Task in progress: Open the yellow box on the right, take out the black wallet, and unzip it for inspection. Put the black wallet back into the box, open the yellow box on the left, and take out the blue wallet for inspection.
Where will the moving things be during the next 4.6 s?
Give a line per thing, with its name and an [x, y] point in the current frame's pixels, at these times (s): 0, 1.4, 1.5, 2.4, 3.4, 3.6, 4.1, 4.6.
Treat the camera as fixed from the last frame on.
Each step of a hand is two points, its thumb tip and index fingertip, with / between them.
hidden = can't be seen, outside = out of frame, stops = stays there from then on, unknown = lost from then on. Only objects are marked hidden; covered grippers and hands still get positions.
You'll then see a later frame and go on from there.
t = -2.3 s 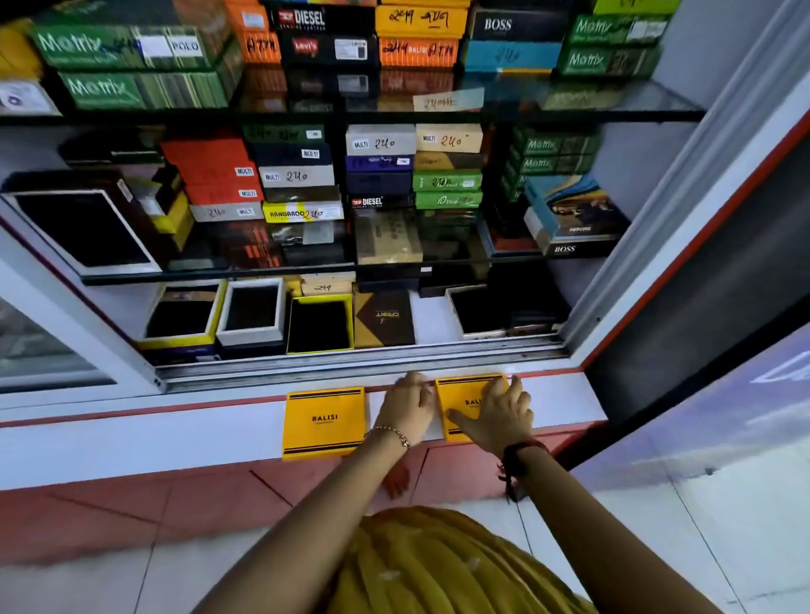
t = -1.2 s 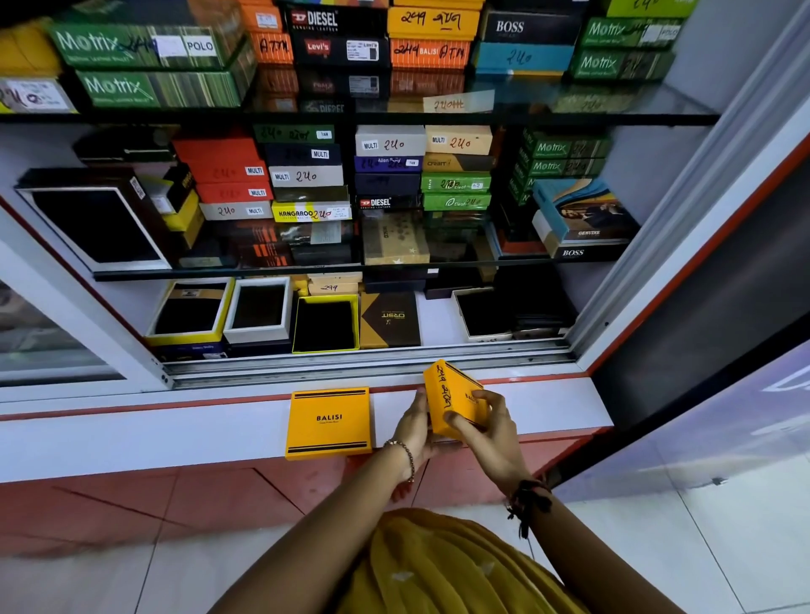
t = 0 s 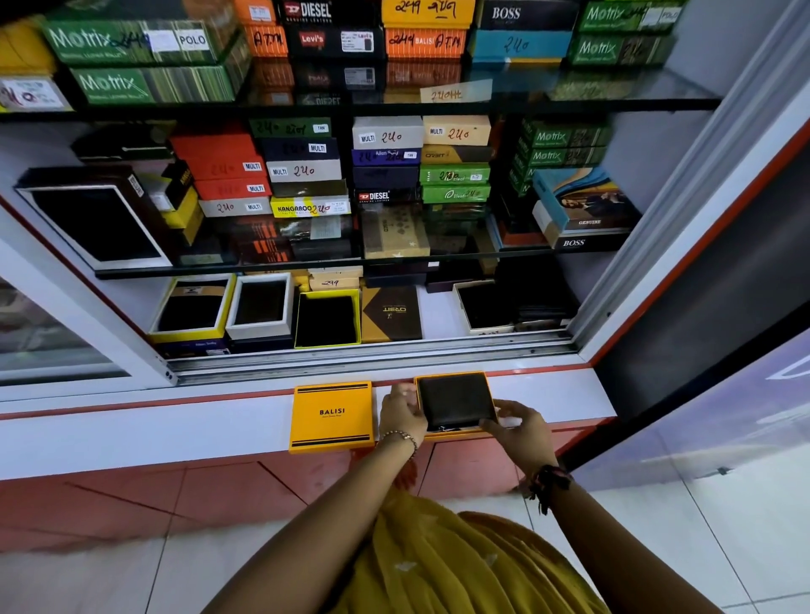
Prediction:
black zip wallet: [456, 400] [448, 364] [438, 358] [442, 379] [454, 405] stops
left hand: [417, 414]/[415, 392] [430, 368]/[423, 365] [415, 363]/[410, 356] [393, 370]/[426, 373] [427, 409]/[420, 368] [379, 388]/[363, 361] [298, 394]/[317, 407] [281, 393]/[306, 407]
right hand: [481, 420]/[495, 401] [458, 377]/[456, 387] [482, 365]/[482, 376] [489, 376]/[486, 386] [459, 409]/[461, 390] [413, 397]/[421, 372] [316, 402]/[361, 388] [388, 383]/[381, 391]

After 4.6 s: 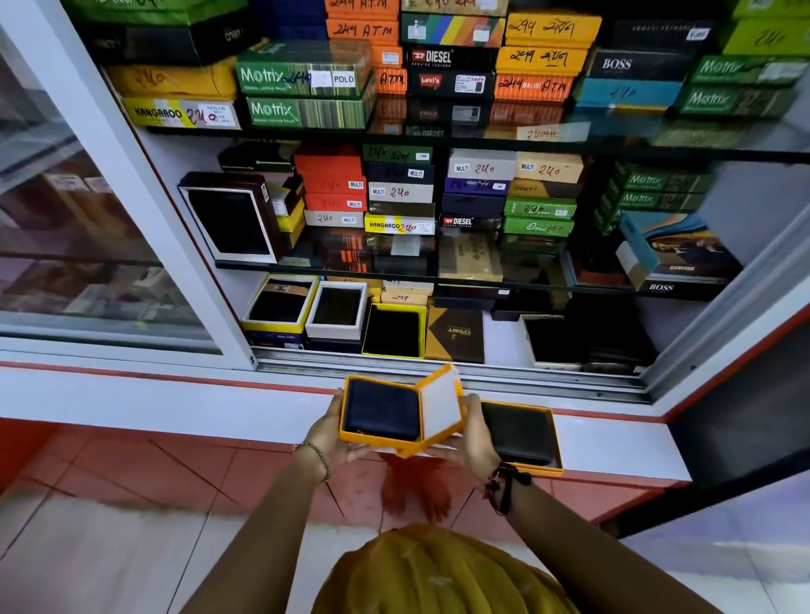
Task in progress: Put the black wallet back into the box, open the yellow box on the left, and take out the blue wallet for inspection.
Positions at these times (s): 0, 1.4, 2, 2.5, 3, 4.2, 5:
yellow Balisi wallet box: [383, 413] [397, 433] stops
blue zip wallet: [382, 409] [405, 404] [414, 369] [396, 372] [385, 394] [396, 414] [399, 423]
left hand: [348, 392]/[369, 410] [380, 390]/[379, 398] [385, 364]/[387, 371] [352, 361]/[393, 384] [355, 367]/[416, 389] [386, 424]/[367, 393] [387, 420]/[366, 406]
right hand: [449, 401]/[439, 408] [422, 414]/[421, 395] [392, 383]/[386, 395] [445, 381]/[438, 384] [422, 393]/[421, 403] [396, 428]/[397, 427] [420, 430]/[442, 411]

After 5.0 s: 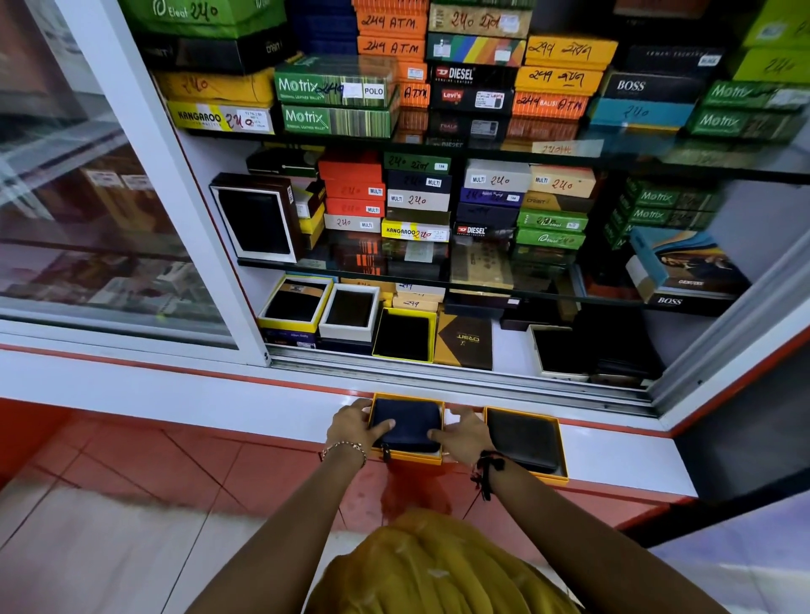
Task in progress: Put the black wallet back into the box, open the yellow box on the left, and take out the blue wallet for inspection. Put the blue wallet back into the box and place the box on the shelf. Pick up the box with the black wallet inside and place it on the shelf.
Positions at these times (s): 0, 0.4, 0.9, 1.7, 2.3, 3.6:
yellow Balisi wallet box: [525, 444] [525, 444] [525, 444] [525, 444] [525, 444] [544, 247]
black zip wallet: [524, 441] [524, 441] [524, 441] [524, 441] [524, 441] [545, 244]
yellow Balisi wallet box: [406, 428] [405, 427] [414, 330] [412, 215] stops
blue zip wallet: [406, 424] [405, 423] [414, 329] [412, 216] stops
left hand: [394, 421]/[374, 406] [390, 421]/[373, 412] [382, 338]/[368, 309] [388, 229]/[370, 199] [481, 352]/[471, 332] [510, 257]/[494, 221]
right hand: [427, 432]/[449, 415] [428, 441]/[442, 427] [446, 355]/[461, 327] [439, 237]/[457, 212] [504, 357]/[513, 351] [557, 269]/[584, 254]

